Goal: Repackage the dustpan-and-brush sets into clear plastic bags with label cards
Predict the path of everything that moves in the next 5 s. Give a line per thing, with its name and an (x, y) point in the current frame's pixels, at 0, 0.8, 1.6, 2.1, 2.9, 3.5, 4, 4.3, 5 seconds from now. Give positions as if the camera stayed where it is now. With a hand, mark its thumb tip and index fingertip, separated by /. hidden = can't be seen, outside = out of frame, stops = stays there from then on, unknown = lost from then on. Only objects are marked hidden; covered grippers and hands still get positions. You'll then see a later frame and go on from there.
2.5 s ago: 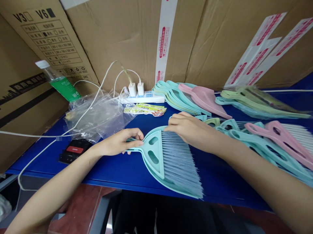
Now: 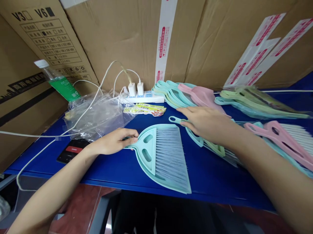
yellow-green label card: hidden hidden (150, 111) (149, 109) (170, 145) (172, 151) stops
right hand: (179, 120)/(175, 114) (185, 121)/(181, 120) (177, 113)/(166, 114) (169, 108)/(166, 113) (170, 164)/(163, 164) (170, 172)/(162, 134) (170, 172)/(160, 136) (172, 169)/(162, 137) (172, 167)/(161, 135)

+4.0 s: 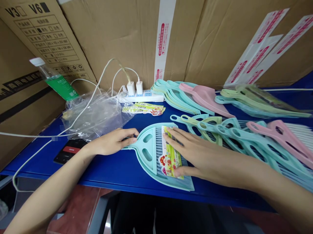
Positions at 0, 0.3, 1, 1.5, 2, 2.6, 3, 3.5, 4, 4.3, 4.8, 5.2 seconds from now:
teal dustpan-and-brush set: (158, 153) (158, 153) (159, 154) (158, 152) (161, 141) (167, 132) (177, 127) (185, 124) (179, 127) (177, 127) (161, 134) (158, 135)
yellow-green label card: (171, 153) (172, 153) (171, 154) (171, 152) (175, 139) (180, 131) (189, 123) (201, 122) (193, 125) (192, 125) (177, 133) (174, 137)
clear plastic bag: hidden hidden hidden hidden hidden (110, 117) (119, 120) (125, 134) (126, 138) (118, 132) (130, 135) (134, 138)
left hand: (139, 139)/(138, 143) (139, 140)/(138, 143) (139, 140)/(138, 143) (138, 139)/(137, 143) (137, 133)/(136, 137) (123, 126)/(126, 116) (124, 131)/(131, 133) (133, 155)/(143, 156) (136, 143)/(130, 146) (125, 131)/(124, 135) (143, 136)/(136, 142) (127, 123)/(129, 126)
right hand: (169, 173)/(159, 135) (171, 170)/(161, 137) (171, 168)/(160, 135) (175, 130)/(175, 123) (167, 129)/(171, 108) (173, 122)/(169, 109) (179, 116)/(175, 101) (188, 112)/(181, 98) (184, 115)/(180, 101) (182, 116)/(177, 100) (170, 125)/(168, 109) (168, 129)/(167, 112)

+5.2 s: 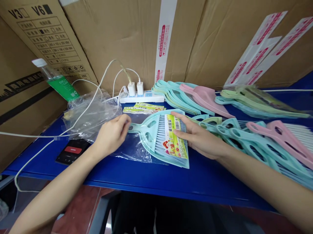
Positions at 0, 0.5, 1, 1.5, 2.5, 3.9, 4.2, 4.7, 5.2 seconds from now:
teal dustpan-and-brush set: (159, 135) (161, 136) (160, 136) (162, 137) (163, 138) (145, 139) stops
yellow-green label card: (175, 137) (177, 136) (173, 139) (175, 138) (176, 139) (158, 140) stops
clear plastic bag: (135, 138) (141, 140) (146, 140) (151, 141) (151, 141) (154, 144) stops
left hand: (129, 123)/(130, 126) (122, 124)/(124, 126) (123, 128)/(126, 130) (119, 136)/(127, 121) (121, 124)/(124, 126) (108, 126)/(113, 127) (115, 127)/(119, 128) (122, 136)/(125, 132) (122, 135)/(126, 132)
right hand: (170, 129)/(168, 112) (171, 128)/(170, 110) (169, 130)/(169, 112) (170, 131)/(173, 112) (171, 130)/(172, 112) (171, 138)/(157, 133) stops

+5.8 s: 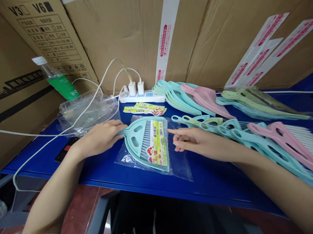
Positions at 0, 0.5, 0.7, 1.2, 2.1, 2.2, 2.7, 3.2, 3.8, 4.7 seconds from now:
teal dustpan-and-brush set: (146, 141) (145, 141) (144, 143) (142, 150) (145, 149) (146, 149) (151, 146) (154, 140) (157, 133) (157, 132)
yellow-green label card: (158, 143) (159, 144) (157, 146) (150, 155) (151, 155) (153, 155) (157, 155) (157, 150) (158, 141) (158, 141)
clear plastic bag: (154, 147) (154, 147) (153, 150) (148, 159) (151, 160) (151, 160) (156, 160) (161, 153) (159, 144) (159, 143)
left hand: (123, 135)/(127, 130) (124, 134)/(128, 131) (122, 134)/(129, 131) (124, 129)/(133, 128) (142, 145)/(149, 144) (149, 166)/(154, 159) (140, 195)/(153, 179) (132, 166)/(145, 169) (133, 142)/(139, 150) (142, 150)/(142, 154)
right hand: (172, 143)/(158, 130) (171, 142)/(160, 136) (172, 136)/(164, 133) (175, 135)/(167, 139) (180, 137)/(177, 142) (180, 137)/(179, 142) (189, 148)/(191, 150) (194, 160)/(198, 163) (189, 157)/(198, 162) (178, 148)/(182, 149)

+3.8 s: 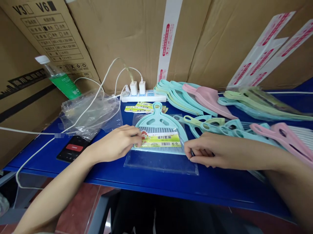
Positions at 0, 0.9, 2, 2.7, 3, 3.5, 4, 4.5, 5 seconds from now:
clear plastic bag: (160, 143) (161, 142) (161, 141) (161, 135) stops
left hand: (134, 141)/(140, 149) (143, 149)/(143, 154) (148, 178)/(145, 157) (143, 145)/(142, 152) (143, 140)/(143, 144) (144, 144)/(137, 148) (144, 141)/(140, 145) (141, 140)/(137, 145) (136, 137)/(138, 140)
right hand: (190, 157)/(200, 162) (179, 148)/(183, 148) (182, 152)/(185, 149) (177, 152)/(184, 152) (183, 152)/(184, 153) (179, 150)/(187, 152) (178, 146)/(188, 152) (182, 142)/(190, 147) (186, 143)/(191, 144)

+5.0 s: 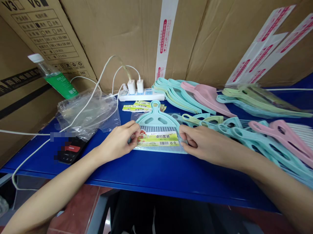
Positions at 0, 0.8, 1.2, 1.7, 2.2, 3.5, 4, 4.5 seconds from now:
left hand: (133, 137)/(136, 140) (134, 138)/(153, 139) (135, 139)/(152, 140) (142, 141)/(153, 139) (141, 142)/(155, 140) (137, 139)/(151, 139) (133, 137)/(145, 140) (130, 133)/(141, 139)
right hand: (184, 142)/(189, 143) (179, 142)/(160, 140) (173, 142)/(157, 143) (169, 144)/(163, 144) (172, 143)/(163, 145) (179, 136)/(174, 144) (183, 136)/(181, 146) (184, 135)/(183, 146)

